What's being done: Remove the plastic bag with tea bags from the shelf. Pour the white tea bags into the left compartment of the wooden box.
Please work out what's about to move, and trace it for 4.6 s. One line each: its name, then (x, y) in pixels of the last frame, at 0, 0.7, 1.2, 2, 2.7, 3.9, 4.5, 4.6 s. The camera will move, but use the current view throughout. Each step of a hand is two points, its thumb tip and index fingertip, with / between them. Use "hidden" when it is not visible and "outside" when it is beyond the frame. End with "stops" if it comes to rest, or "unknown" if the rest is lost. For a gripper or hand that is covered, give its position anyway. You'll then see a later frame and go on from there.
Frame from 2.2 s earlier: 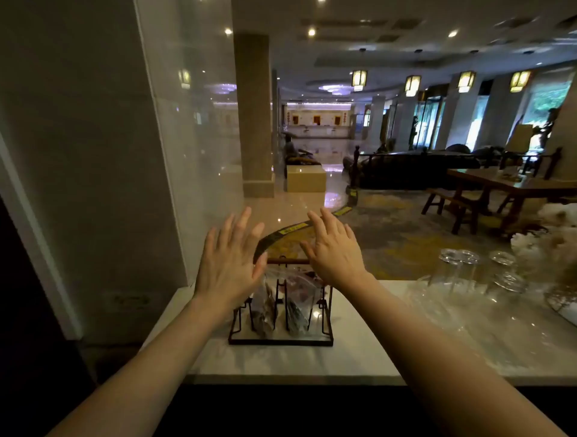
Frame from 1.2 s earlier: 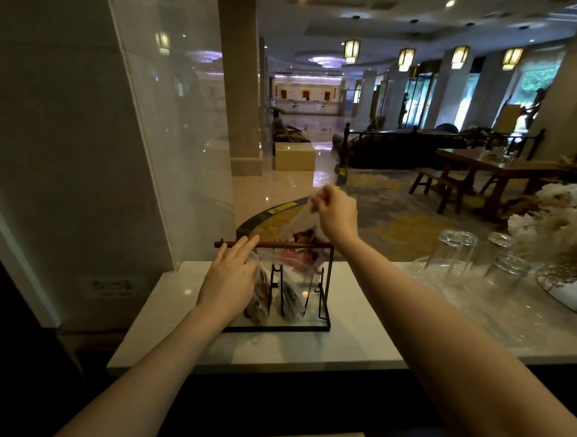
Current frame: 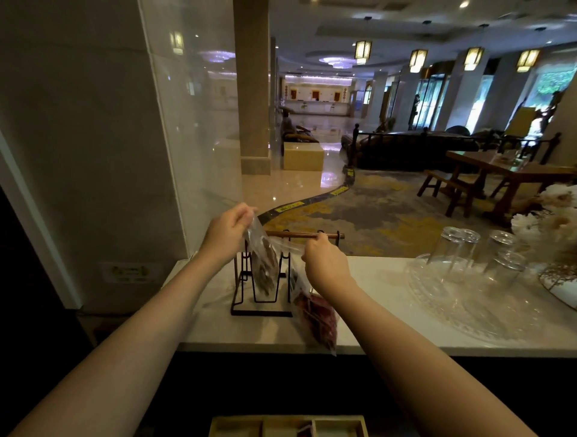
clear zip bag for red tea bags: (312, 305) (307, 270) (304, 400) outside outside outside stops
clear zip bag for brown tea bags: (262, 257) (242, 313) outside outside outside outside stops
bunch of red tea bags: (316, 320) (307, 301) (311, 434) outside outside outside stops
bunch of brown tea bags: (264, 268) (245, 325) outside outside outside outside stops
left hand: (252, 210)/(260, 215) (227, 261)/(225, 275) (272, 392)/(259, 407) outside outside outside outside outside
right hand: (311, 257)/(311, 255) (307, 206)/(319, 214) (282, 358)/(291, 362) outside outside outside outside outside

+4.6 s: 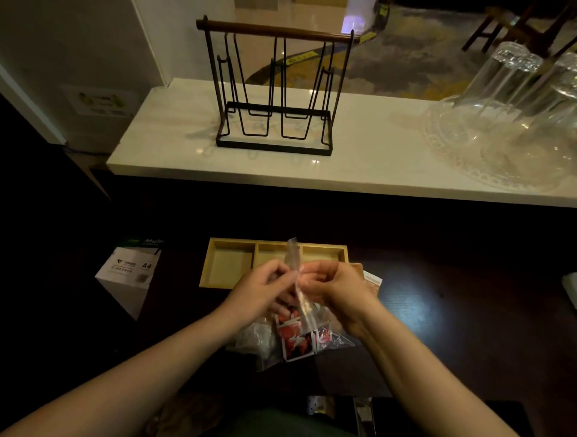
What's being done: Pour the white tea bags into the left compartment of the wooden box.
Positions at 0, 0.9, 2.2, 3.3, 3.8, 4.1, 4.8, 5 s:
clear zip bag for white tea bags: (300, 288) (270, 310) (239, 273) (180, 259) (193, 245) (197, 240) (276, 224) (365, 236)
bunch of white tea bags: hidden hidden (245, 278) (191, 267) (228, 263) (232, 269) (236, 264) (236, 264)
left hand: (295, 275)/(291, 282) (261, 289)/(262, 303) (219, 259)/(236, 270) (148, 233)/(135, 262) (169, 215)/(159, 237) (176, 209)/(169, 229) (210, 251)/(210, 258) (258, 303)/(254, 303)
right hand: (301, 287)/(296, 278) (264, 299)/(260, 296) (220, 243)/(227, 230) (242, 253)/(239, 250) (250, 255)/(246, 252) (252, 254)/(246, 247) (325, 240)/(326, 241) (384, 261)/(384, 267)

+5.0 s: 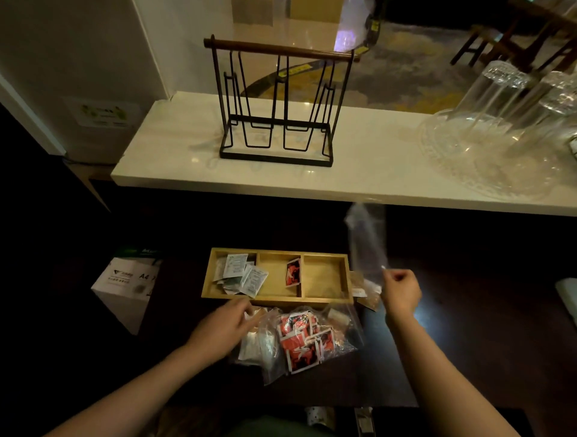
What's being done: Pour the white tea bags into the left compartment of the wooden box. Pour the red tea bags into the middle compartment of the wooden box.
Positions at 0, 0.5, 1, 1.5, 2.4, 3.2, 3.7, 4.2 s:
clear zip bag for white tea bags: (367, 245) (371, 267) stops
clear zip bag for red tea bags: (316, 338) (316, 338) (312, 337) (290, 333) (289, 331) (286, 329) (294, 325) (285, 298)
bunch of white tea bags: (240, 275) (240, 275) (240, 275) (240, 275) (240, 275) (240, 275) (234, 263) (231, 263)
bunch of red tea bags: (306, 341) (306, 341) (305, 340) hidden hidden (287, 333) (293, 326) (287, 297)
left hand: (262, 313)/(257, 313) (267, 328)/(271, 329) (269, 323)/(264, 331) (281, 306)/(283, 315) (275, 305)/(276, 317) (275, 292)/(272, 309) (252, 292)/(259, 266) (255, 278)/(262, 270)
right hand: (384, 269)/(385, 275) (384, 286)/(402, 288) (342, 326)/(342, 331) (286, 325)/(285, 322) (274, 316)/(278, 316) (274, 306)/(277, 290) (292, 300)/(291, 297) (274, 260)/(274, 259)

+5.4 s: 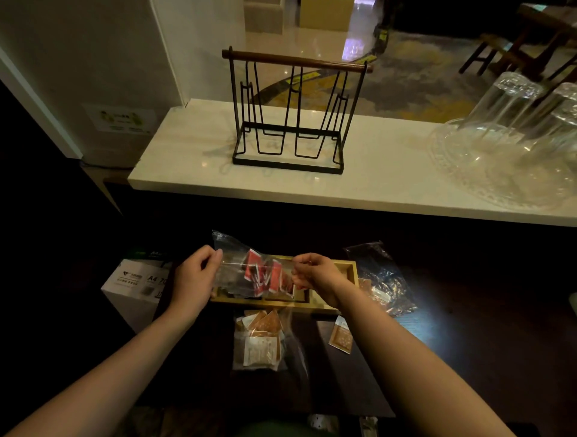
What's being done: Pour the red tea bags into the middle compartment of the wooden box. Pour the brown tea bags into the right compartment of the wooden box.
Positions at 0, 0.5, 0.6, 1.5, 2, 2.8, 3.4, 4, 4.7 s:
clear zip bag for red tea bags: (252, 270) (276, 265) (279, 264) (284, 241) (372, 254) (384, 278) (394, 279) stops
clear zip bag for brown tea bags: (263, 341) (263, 341) (263, 341) (263, 341) (263, 341) (274, 335) (275, 333) (281, 328) (284, 321)
bunch of red tea bags: (266, 275) (288, 276) (291, 277) (302, 279) stops
bunch of brown tea bags: (261, 339) (261, 339) (261, 339) (261, 339) (261, 339) (269, 346) (270, 344) (269, 344) (275, 337)
left hand: (219, 253)/(218, 271) (263, 247)/(250, 262) (266, 244)/(253, 259) (253, 230)/(244, 245) (301, 315)/(308, 307) (264, 315)/(267, 316) (282, 296)/(281, 306) (285, 292)/(279, 306) (277, 297)/(274, 306)
right hand: (297, 266)/(293, 262) (308, 272)/(302, 267) (310, 273)/(303, 267) (322, 265)/(317, 258) (405, 273)/(402, 280) (391, 289)/(404, 280) (269, 311)/(273, 284) (277, 301)/(273, 294) (296, 292)/(295, 292)

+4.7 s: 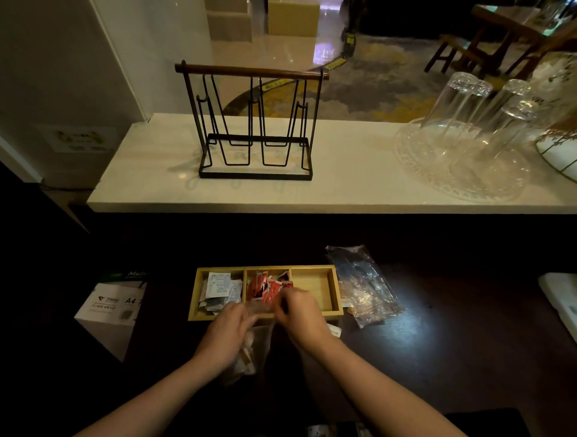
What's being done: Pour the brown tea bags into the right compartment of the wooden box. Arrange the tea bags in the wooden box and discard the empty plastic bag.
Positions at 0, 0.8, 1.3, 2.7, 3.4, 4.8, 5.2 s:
clear zip bag for brown tea bags: (250, 342) (247, 346) (238, 350) (293, 271) (310, 263) (361, 280) (370, 270)
bunch of brown tea bags: (243, 360) (247, 355) (240, 358) (307, 284) (322, 294) stops
left hand: (255, 311)/(251, 321) (242, 309)/(239, 312) (214, 328)/(219, 334) (265, 253)/(251, 274) (292, 242)/(276, 263) (301, 322)/(304, 327) (316, 351)/(335, 336)
right hand: (274, 303)/(273, 304) (264, 311)/(265, 294) (235, 321)/(227, 279) (325, 275)/(323, 273) (331, 271)/(329, 269) (393, 289)/(390, 272) (335, 307)/(348, 273)

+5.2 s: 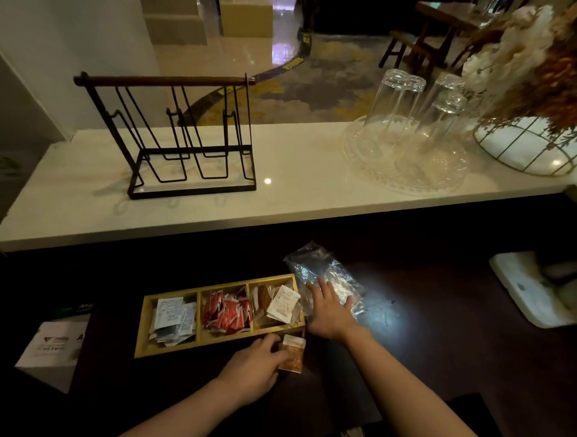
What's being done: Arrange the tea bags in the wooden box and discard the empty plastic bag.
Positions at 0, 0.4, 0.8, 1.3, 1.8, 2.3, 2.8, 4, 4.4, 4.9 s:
clear zip bag for brown tea bags: (325, 278) (330, 277) (348, 263) (349, 261) (344, 260) (342, 265) (341, 273) stops
brown and white tea bag: (292, 353) (298, 347) (321, 332) hidden hidden hidden hidden hidden hidden hidden
brown and white tea bag: hidden hidden (309, 300) (309, 289) (309, 288) hidden hidden hidden hidden hidden
brown and white tea bag: hidden hidden (325, 306) (328, 291) (312, 281) (292, 269) hidden (261, 276) (256, 272) (256, 272)
left hand: (277, 370)/(296, 350) (281, 362)/(301, 349) (307, 343)/(326, 333) (323, 306)/(329, 289) (325, 299)/(328, 291) (273, 290)/(287, 275) (272, 312)/(290, 280) (277, 313)/(270, 305) (282, 323)/(273, 282) (283, 316)/(293, 285)
right hand: (295, 319)/(308, 280) (318, 318)/(315, 292) (349, 282)/(344, 274) (349, 286)/(344, 280) (340, 290)/(340, 276) (333, 295)/(328, 272) (280, 310)/(290, 283) (288, 285)/(285, 270) (276, 280)/(276, 270) (272, 262)/(266, 251)

